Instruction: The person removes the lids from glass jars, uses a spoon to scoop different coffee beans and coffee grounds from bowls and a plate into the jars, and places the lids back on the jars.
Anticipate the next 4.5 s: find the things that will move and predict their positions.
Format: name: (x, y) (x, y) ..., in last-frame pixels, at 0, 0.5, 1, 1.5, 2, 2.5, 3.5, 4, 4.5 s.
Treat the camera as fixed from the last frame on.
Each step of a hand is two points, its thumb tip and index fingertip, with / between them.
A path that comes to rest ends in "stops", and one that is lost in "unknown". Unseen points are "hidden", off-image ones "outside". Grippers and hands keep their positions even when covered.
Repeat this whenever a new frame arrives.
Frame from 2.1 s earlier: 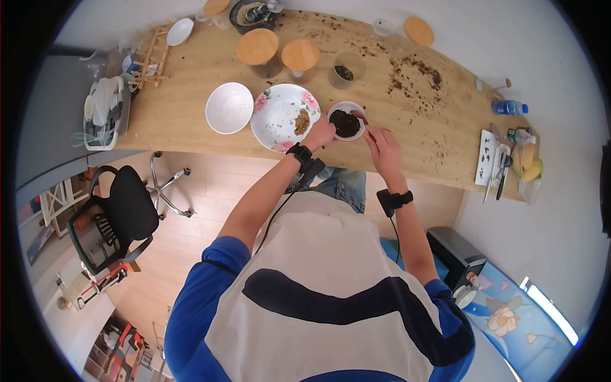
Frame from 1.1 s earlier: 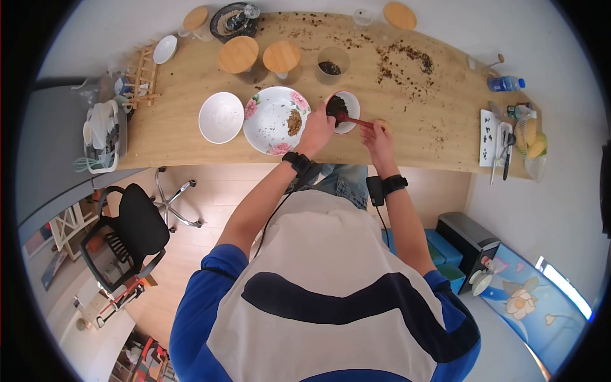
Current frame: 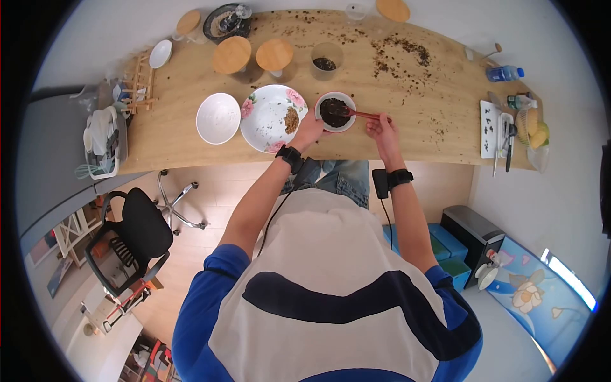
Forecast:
red-brown wooden spoon: (358, 114) (357, 112) (357, 113) (357, 105) (350, 60) (367, 85) (357, 112) (348, 118) (349, 113)
right hand: (384, 113)/(376, 115) (385, 113)/(377, 115) (386, 115)/(377, 115) (388, 108)/(379, 108) (381, 62)/(372, 63) (378, 98)/(379, 92) (364, 116)/(367, 113) (374, 117)/(365, 119) (373, 114)/(363, 115)

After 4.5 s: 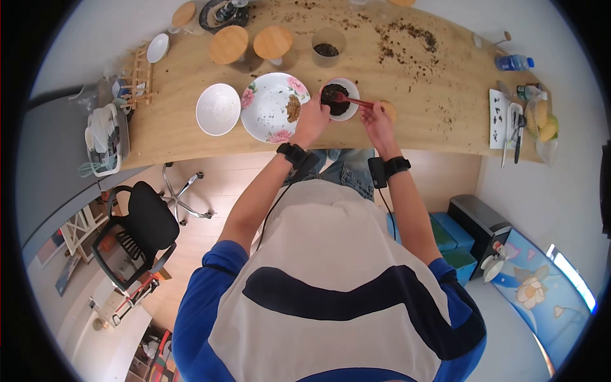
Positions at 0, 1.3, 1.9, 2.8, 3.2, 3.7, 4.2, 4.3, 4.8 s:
red-brown wooden spoon: (353, 100) (356, 101) (358, 102) (363, 88) (359, 45) (368, 65) (348, 102) (355, 99) (359, 100)
left hand: (324, 106)/(322, 99) (321, 105)/(326, 98) (321, 106)/(326, 96) (311, 66)/(326, 67) (295, 32)/(312, 26) (308, 69)/(314, 80) (324, 109)/(328, 110) (323, 107)/(328, 103) (325, 98)/(323, 94)
right hand: (378, 102)/(368, 102) (388, 102)/(377, 103) (389, 102)/(379, 102) (400, 90)/(387, 90) (397, 49)/(384, 50) (382, 74)/(382, 69) (354, 113)/(355, 105) (358, 110)/(360, 103) (380, 98)/(375, 102)

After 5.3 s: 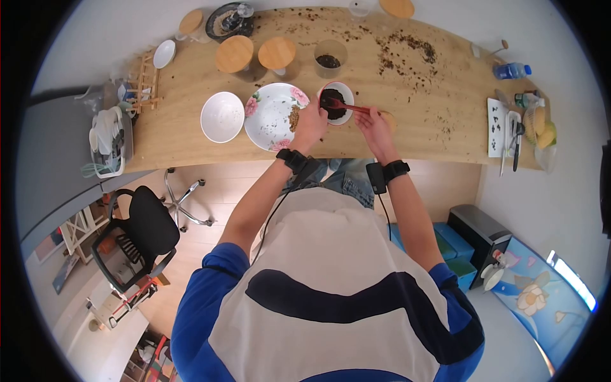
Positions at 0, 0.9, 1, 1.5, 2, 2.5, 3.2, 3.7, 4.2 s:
red-brown wooden spoon: (349, 107) (354, 107) (354, 107) (356, 106) (356, 108) (360, 112) (364, 56) (350, 57) (363, 101)
left hand: (323, 109)/(321, 104) (316, 112)/(317, 104) (315, 112)/(316, 104) (317, 113)/(318, 105) (320, 112)/(322, 107) (324, 111)/(324, 110) (308, 47)/(325, 41) (306, 55)/(320, 50) (325, 105)/(329, 103)
right hand: (375, 106)/(363, 108) (385, 108)/(372, 108) (385, 108)/(372, 108) (387, 108)/(374, 108) (387, 109)/(375, 109) (391, 112)/(380, 112) (402, 61)/(389, 60) (361, 63)/(361, 58) (369, 113)/(371, 107)

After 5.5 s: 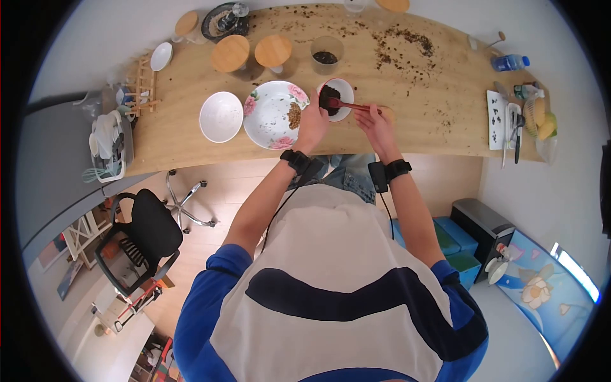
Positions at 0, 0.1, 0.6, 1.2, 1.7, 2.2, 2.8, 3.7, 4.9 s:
red-brown wooden spoon: (349, 105) (350, 104) (352, 101) (353, 101) (354, 100) (354, 101) (358, 104) (350, 46) (363, 97)
left hand: (319, 108)/(312, 90) (320, 109)/(312, 90) (321, 111)/(320, 96) (320, 112)/(319, 97) (321, 112)/(320, 95) (322, 111)/(320, 95) (323, 114)/(326, 96) (329, 113)/(328, 116) (324, 108)/(323, 95)
right hand: (375, 104)/(365, 106) (374, 104)/(364, 105) (377, 101)/(366, 102) (383, 101)/(371, 102) (385, 99)/(373, 100) (386, 99)/(374, 100) (389, 103)/(377, 103) (368, 46)/(364, 45) (366, 110)/(368, 103)

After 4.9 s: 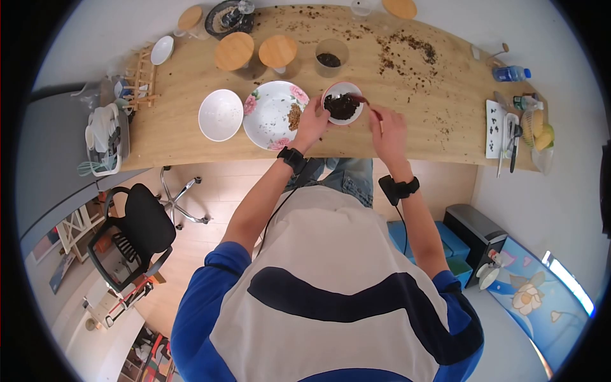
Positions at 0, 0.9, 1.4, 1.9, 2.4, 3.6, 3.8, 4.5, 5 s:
red-brown wooden spoon: (367, 103) (351, 102) (355, 103) (358, 102) (358, 101) (360, 62) (355, 52) (347, 112) (346, 111)
left hand: (326, 111)/(325, 97) (326, 109)/(323, 97) (326, 109)/(326, 95) (322, 110)/(323, 97) (323, 110)/(324, 97) (328, 114)/(331, 107) stops
right hand: (368, 116)/(371, 110) (377, 103)/(366, 104) (383, 104)/(370, 104) (389, 105)/(377, 103) (390, 103)/(378, 102) (396, 69)/(384, 67) (377, 53)/(371, 53) (356, 126)/(356, 115) (353, 128)/(352, 117)

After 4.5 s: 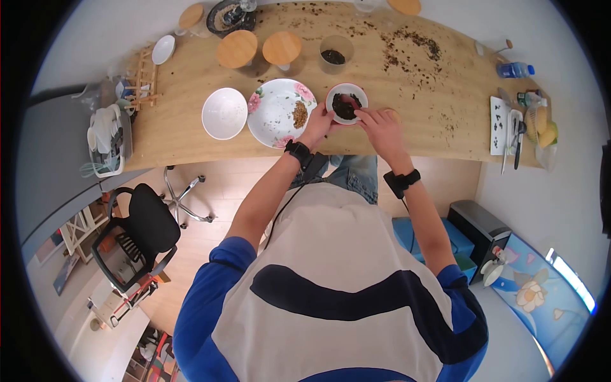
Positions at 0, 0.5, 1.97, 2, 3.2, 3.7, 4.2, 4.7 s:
red-brown wooden spoon: (353, 109) (351, 108) (354, 103) (354, 103) (361, 102) (362, 102) (364, 104) (368, 106)
left hand: (334, 112)/(338, 103) (332, 111)/(335, 100) (329, 109)/(320, 91) (329, 109)/(320, 91) (323, 111)/(325, 96) (322, 109)/(323, 95) (325, 112)/(327, 98) (334, 114)/(337, 109)
right hand: (362, 123)/(362, 112) (359, 125)/(358, 114) (377, 102)/(367, 103) (377, 101)/(367, 103) (392, 104)/(379, 105) (393, 104)/(380, 104) (395, 107)/(383, 106) (401, 111)/(389, 109)

